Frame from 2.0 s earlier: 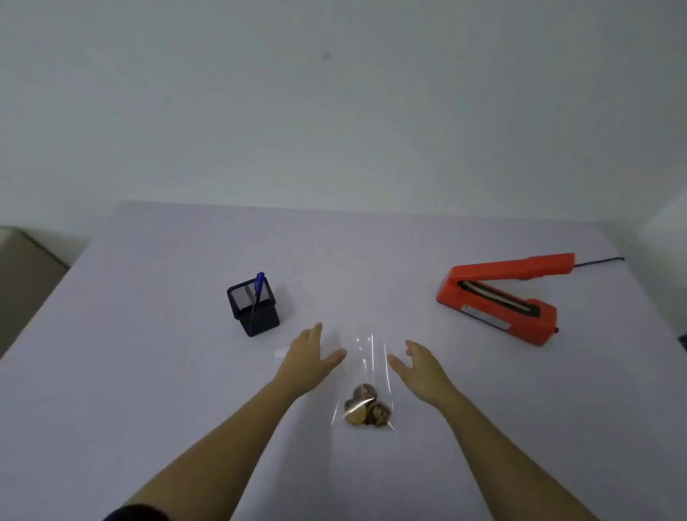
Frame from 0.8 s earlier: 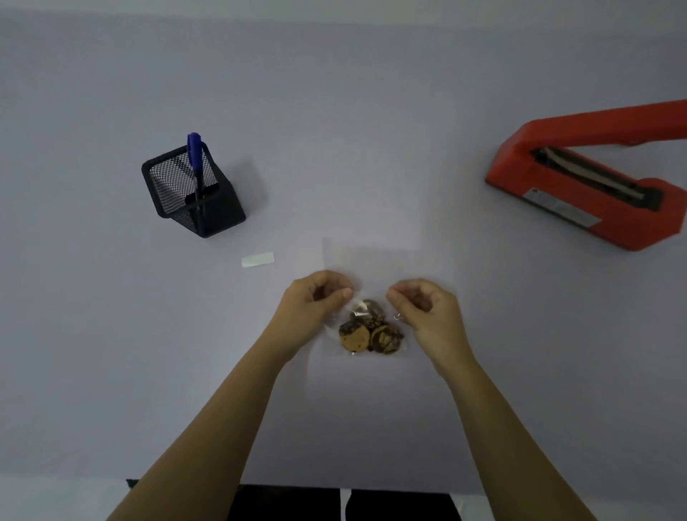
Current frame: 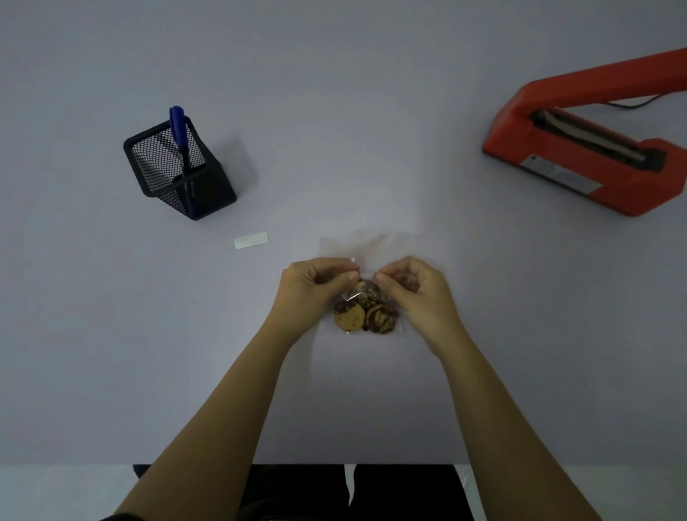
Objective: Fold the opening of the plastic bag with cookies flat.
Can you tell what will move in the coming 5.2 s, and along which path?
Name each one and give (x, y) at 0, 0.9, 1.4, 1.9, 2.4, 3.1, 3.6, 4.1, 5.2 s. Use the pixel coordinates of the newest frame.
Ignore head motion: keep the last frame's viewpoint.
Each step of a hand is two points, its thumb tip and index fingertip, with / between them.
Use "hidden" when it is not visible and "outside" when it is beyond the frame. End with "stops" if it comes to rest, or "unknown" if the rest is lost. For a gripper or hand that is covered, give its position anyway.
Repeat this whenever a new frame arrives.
left hand: (355, 274)/(356, 267) (344, 271)/(337, 291) (362, 278)/(363, 278) (352, 284)/(355, 277) (346, 273)/(349, 269) (346, 266)/(353, 262) (342, 267)/(340, 267) (344, 271)/(360, 234) (342, 274)/(353, 246)
right hand: (375, 275)/(380, 276) (388, 267)/(381, 278) (381, 270)/(380, 271) (374, 285)/(376, 277) (384, 276)/(386, 258) (378, 273)/(381, 263) (383, 273)/(380, 267) (382, 270)/(378, 240) (384, 271)/(386, 237)

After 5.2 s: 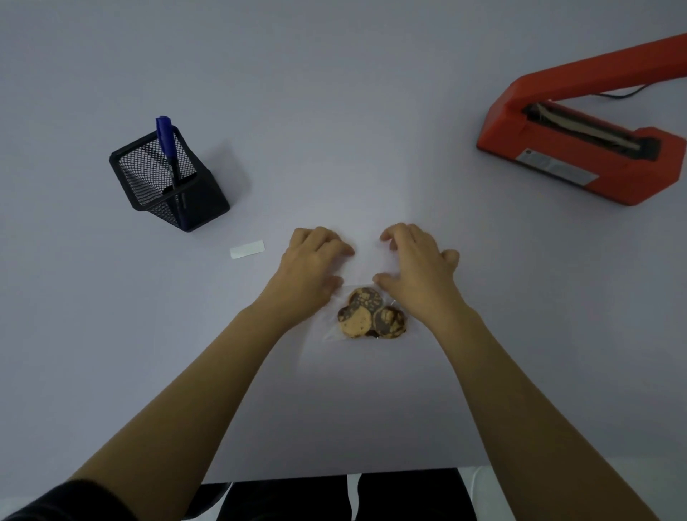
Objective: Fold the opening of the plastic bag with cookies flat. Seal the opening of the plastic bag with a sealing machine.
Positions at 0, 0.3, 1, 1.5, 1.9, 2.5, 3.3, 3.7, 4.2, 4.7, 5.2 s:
clear plastic bag of cookies: (367, 292) (368, 293) (368, 295) (367, 293) (367, 293) (367, 293) (404, 291) (566, 249) (622, 205) (587, 197) (586, 183)
left hand: (337, 278)/(347, 249) (338, 274)/(352, 252) (331, 282)/(349, 281) (344, 274)/(352, 229) (344, 274)/(337, 228) (336, 276)/(342, 240) (381, 284)/(371, 244) (526, 225)/(534, 224) (603, 172)/(585, 194) (557, 156)/(559, 175) (547, 144)/(547, 170)
right hand: (379, 272)/(380, 238) (377, 271)/(367, 245) (381, 274)/(370, 273) (375, 274)/(375, 234) (378, 273)/(395, 226) (378, 275)/(389, 227) (445, 283)/(457, 250) (628, 236)/(643, 200) outside/(685, 164) (653, 158)/(644, 157) outside/(686, 122)

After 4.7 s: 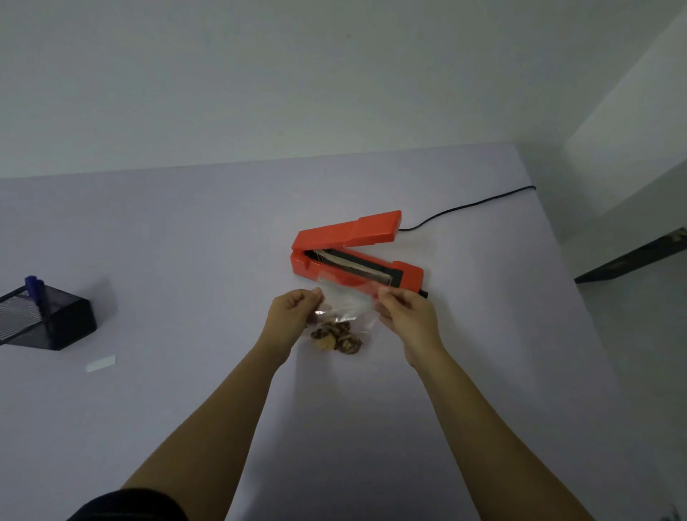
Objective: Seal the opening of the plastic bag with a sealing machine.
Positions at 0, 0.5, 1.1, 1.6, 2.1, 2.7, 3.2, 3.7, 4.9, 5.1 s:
left hand: (318, 290)/(324, 303) (318, 279)/(324, 296) (317, 280)/(324, 295) (317, 278)/(324, 294) (316, 279)/(323, 295) (318, 279)/(324, 296) stops
right hand: (382, 291)/(382, 288) (395, 267)/(405, 264) (368, 222)/(364, 189) (398, 261)/(401, 234) (395, 275)/(394, 243) (395, 273)/(395, 243) (396, 273)/(397, 243) (397, 273)/(398, 243) (394, 278)/(398, 241) (390, 263)/(408, 216)

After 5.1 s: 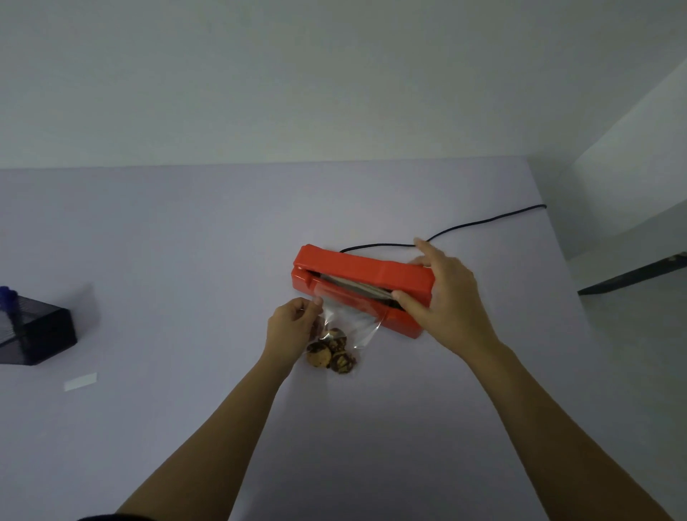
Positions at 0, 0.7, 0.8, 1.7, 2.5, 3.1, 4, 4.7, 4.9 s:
red heat sealing machine: (360, 284) (341, 273) stops
left hand: (317, 297)/(322, 318) (315, 297)/(321, 313) (316, 296)/(320, 309) (330, 294)/(334, 283) (332, 290)/(338, 280) (333, 290)/(338, 282) (334, 295)/(330, 283) (325, 292)/(324, 273) (320, 289)/(320, 274)
right hand: (393, 290)/(414, 240) (372, 203)/(369, 184) (419, 239)/(398, 258) (374, 304)/(370, 316) (378, 300)/(370, 311) (372, 295)/(368, 299) (367, 285)/(360, 289) (348, 284)/(345, 283) (353, 287)/(349, 283)

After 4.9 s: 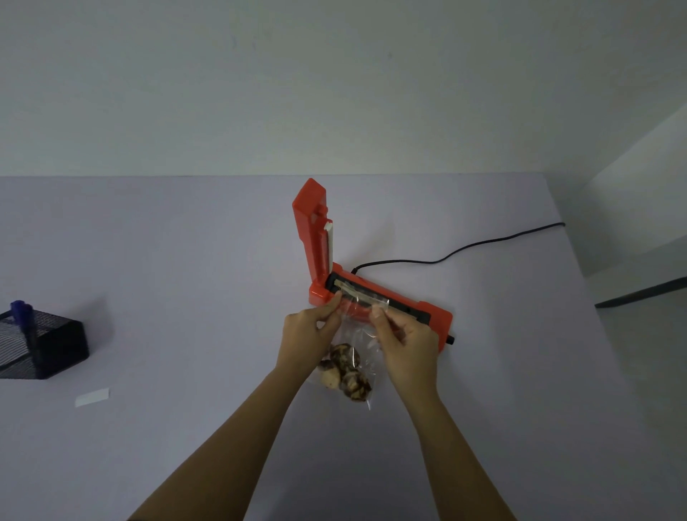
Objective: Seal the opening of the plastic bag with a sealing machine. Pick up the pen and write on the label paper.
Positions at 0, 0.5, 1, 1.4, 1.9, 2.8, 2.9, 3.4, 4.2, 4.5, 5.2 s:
clear plastic bag of cookies: (351, 349) (349, 350) (340, 357) (257, 442) (233, 429) (93, 504) stops
blue marker pen: (28, 325) (28, 325) (28, 325) (28, 325) (28, 325) (28, 325) (21, 326) (10, 322) outside (65, 355) (123, 417)
left hand: (339, 308)/(339, 292) (339, 309)/(341, 293) (316, 324)/(306, 295) (221, 405)/(221, 393) (196, 391)/(192, 418) outside outside outside outside outside outside
right hand: (376, 310)/(371, 305) (361, 318)/(357, 326) (370, 332)/(362, 334) (283, 404)/(284, 397) (264, 394)/(272, 380) outside/(13, 294) outside/(5, 284) outside outside (26, 339)/outside (57, 406)/(59, 422)

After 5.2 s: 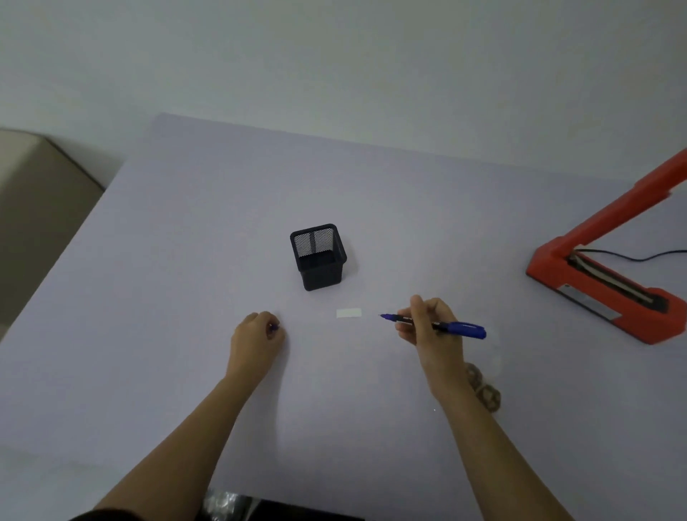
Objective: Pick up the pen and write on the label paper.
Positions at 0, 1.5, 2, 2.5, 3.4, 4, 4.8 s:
blue marker pen: (434, 324) (408, 317) (409, 316) (406, 316) (383, 326) stops
small white paper label: (349, 313) (357, 321) (350, 318) (356, 320) (342, 332) stops
left hand: (278, 330)/(273, 320) (350, 326)/(342, 323) (341, 318)/(339, 314) (345, 329)/(345, 326) (326, 334)/(327, 320) stops
right hand: (411, 300)/(407, 313) (373, 293)/(370, 305) (375, 293)/(373, 305) (368, 291)/(369, 306) (354, 309)/(363, 326) stops

